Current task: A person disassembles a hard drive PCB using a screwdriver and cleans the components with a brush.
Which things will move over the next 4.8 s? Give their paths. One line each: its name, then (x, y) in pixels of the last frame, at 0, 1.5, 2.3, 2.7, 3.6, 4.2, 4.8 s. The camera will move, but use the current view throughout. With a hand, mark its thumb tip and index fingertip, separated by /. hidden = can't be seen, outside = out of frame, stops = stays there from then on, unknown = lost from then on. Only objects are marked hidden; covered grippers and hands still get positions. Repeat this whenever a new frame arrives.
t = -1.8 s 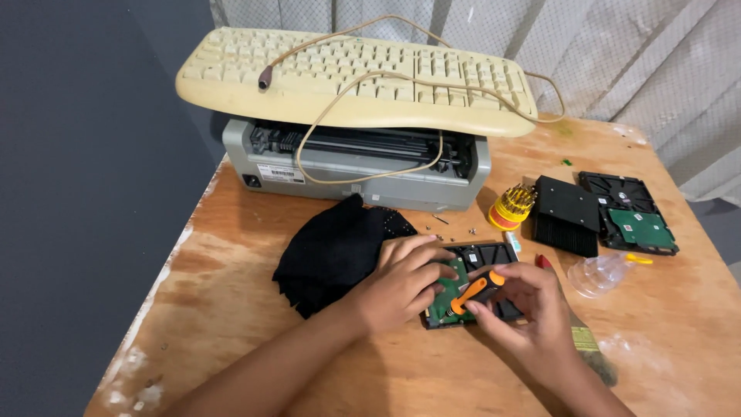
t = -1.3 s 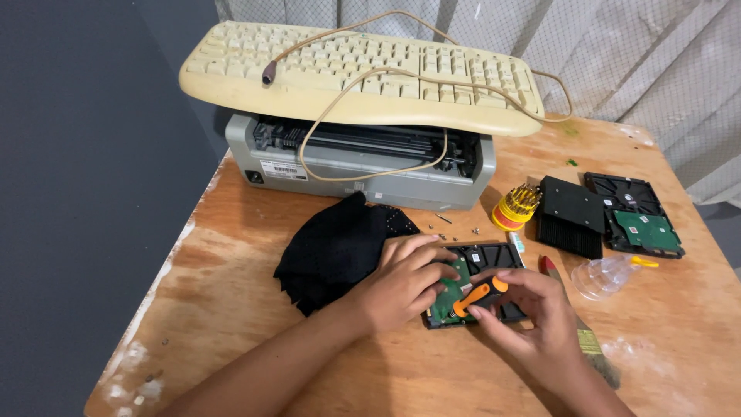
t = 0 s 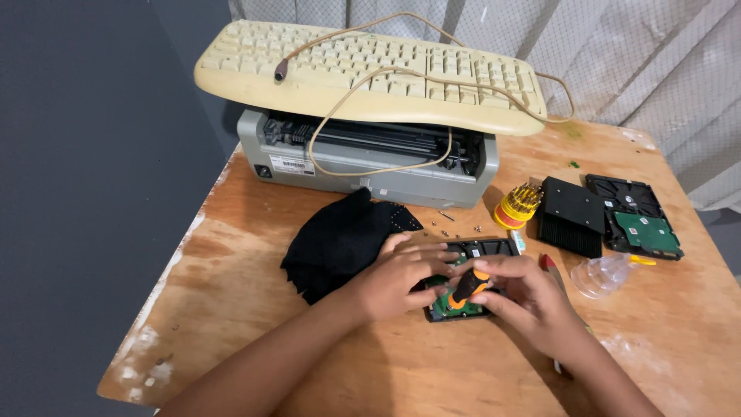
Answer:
orange and black screwdriver: (469, 286) (477, 276) (481, 278) (484, 277) (510, 271) (588, 257) (631, 244)
left hand: (443, 292)/(456, 274) (469, 293)/(483, 270) (476, 307)/(485, 267) (472, 298)/(477, 273) (438, 284)/(449, 275) (428, 305)/(426, 331) (506, 217)/(503, 225)
right hand: (478, 304)/(480, 268) (485, 289)/(489, 261) (476, 292)/(484, 261) (487, 287)/(487, 254) (506, 287)/(522, 239) (581, 264)/(614, 230) (624, 247)/(671, 220)

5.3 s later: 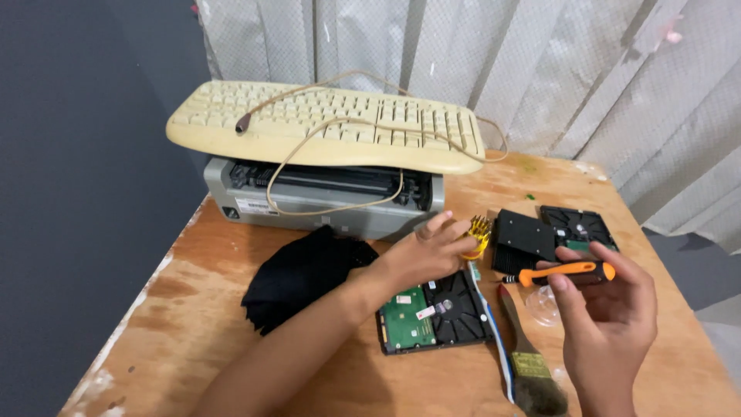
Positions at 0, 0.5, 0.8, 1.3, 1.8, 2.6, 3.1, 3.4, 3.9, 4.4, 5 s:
orange and black screwdriver: (564, 273) (561, 274) (556, 277) (555, 276) (554, 276) (551, 276) (552, 277) (549, 276) (540, 281) (490, 328) (473, 355)
left hand: (445, 240)/(449, 252) (435, 266)/(459, 261) (418, 307)/(429, 304) (430, 306)/(424, 306) (425, 299)/(408, 302) (424, 306)/(410, 313) (420, 306)/(417, 310) (409, 299)/(408, 314) (413, 303)/(422, 314) (406, 318)/(417, 294) (405, 320)/(418, 297)
right hand: (558, 274)/(595, 249) (555, 277)/(594, 253) (551, 278)/(588, 252) (550, 277)/(586, 254) (548, 278)/(584, 254) (546, 279)/(581, 254) (547, 280)/(581, 254) (544, 280)/(579, 256) (533, 286)/(566, 264) (490, 341)/(489, 319) (471, 367)/(458, 340)

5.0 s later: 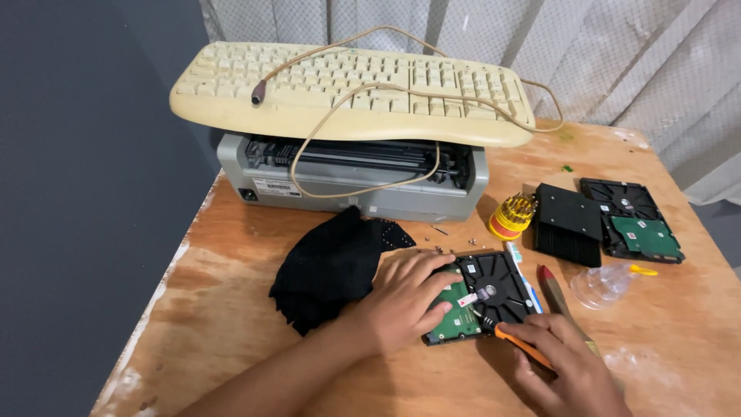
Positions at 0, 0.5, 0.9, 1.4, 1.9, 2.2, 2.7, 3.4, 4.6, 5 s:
orange and black screwdriver: (521, 343) (519, 338) (518, 327) (590, 295) (601, 305) (615, 307) (610, 307) (602, 308) stops
left hand: (446, 307)/(458, 282) (446, 307)/(457, 281) (462, 304)/(460, 302) (400, 236)/(418, 239) (435, 236)/(433, 241) (490, 222)/(527, 216) (494, 208)/(516, 214) (516, 185)/(524, 199) (512, 200)/(513, 205) (516, 199)/(513, 217)
right hand: (518, 355)/(504, 328) (507, 344)/(508, 324) (502, 335)/(497, 310) (578, 300)/(586, 282) (586, 309)/(595, 291) (596, 308)/(607, 292) (596, 308)/(606, 290) (588, 310)/(594, 292) stops

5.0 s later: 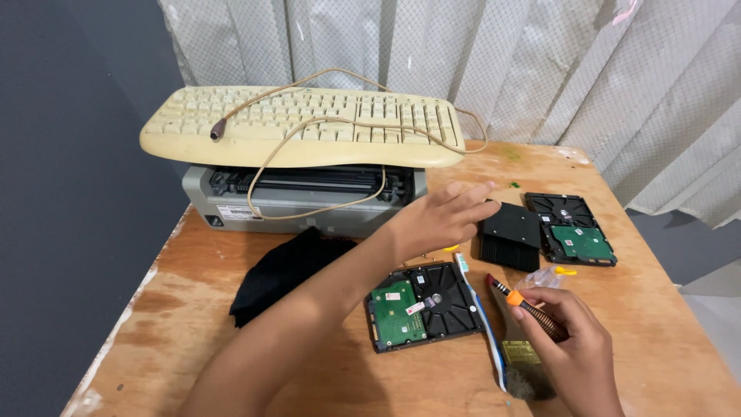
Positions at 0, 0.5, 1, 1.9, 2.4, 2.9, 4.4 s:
orange and black screwdriver: (529, 309) (529, 310) (529, 311) (540, 310) (535, 316) (519, 323) (449, 346)
small metal screwdriver bit: hidden hidden hidden (493, 270) (492, 283) (476, 297) (420, 319)
left hand: (458, 214)/(456, 231) (464, 222)/(468, 229) (459, 216)/(466, 222) (487, 262)/(482, 266) (485, 277)/(474, 301) (470, 294)/(459, 309) (395, 296)/(405, 274)
right hand: (519, 312)/(523, 297) (518, 313)/(522, 296) (517, 314)/(522, 298) (526, 310)/(537, 293) (519, 318)/(531, 300) (500, 327)/(509, 306) (441, 348)/(433, 332)

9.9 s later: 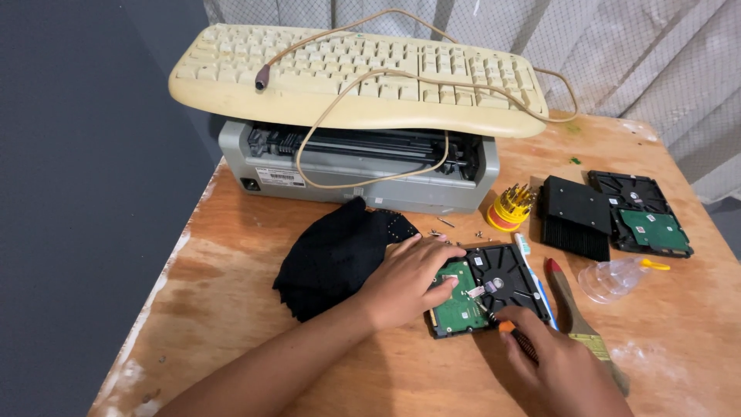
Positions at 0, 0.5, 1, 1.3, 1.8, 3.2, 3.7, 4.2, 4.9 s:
orange and black screwdriver: (516, 335) (514, 336) (528, 357) (532, 343) (539, 334) (532, 346) (532, 342) (531, 343) (512, 344)
small metal screwdriver bit: (482, 307) (481, 305) (484, 332) (488, 329) (492, 328) (495, 326) (495, 326) (493, 329) (490, 331)
left hand: (455, 281)/(462, 256) (455, 281)/(462, 257) (456, 280)/(462, 257) (455, 280)/(462, 257) (454, 281)/(463, 259) (457, 284)/(463, 259) (456, 283)/(462, 258) (458, 344)/(464, 244) (455, 344)/(465, 246)
right hand: (505, 339)/(503, 323) (502, 339)/(498, 320) (517, 364)/(500, 347) (523, 351)/(511, 337) (527, 343)/(512, 335) (522, 355)/(512, 337) (523, 356)/(511, 335) (526, 354)/(511, 330) (514, 357)/(490, 318)

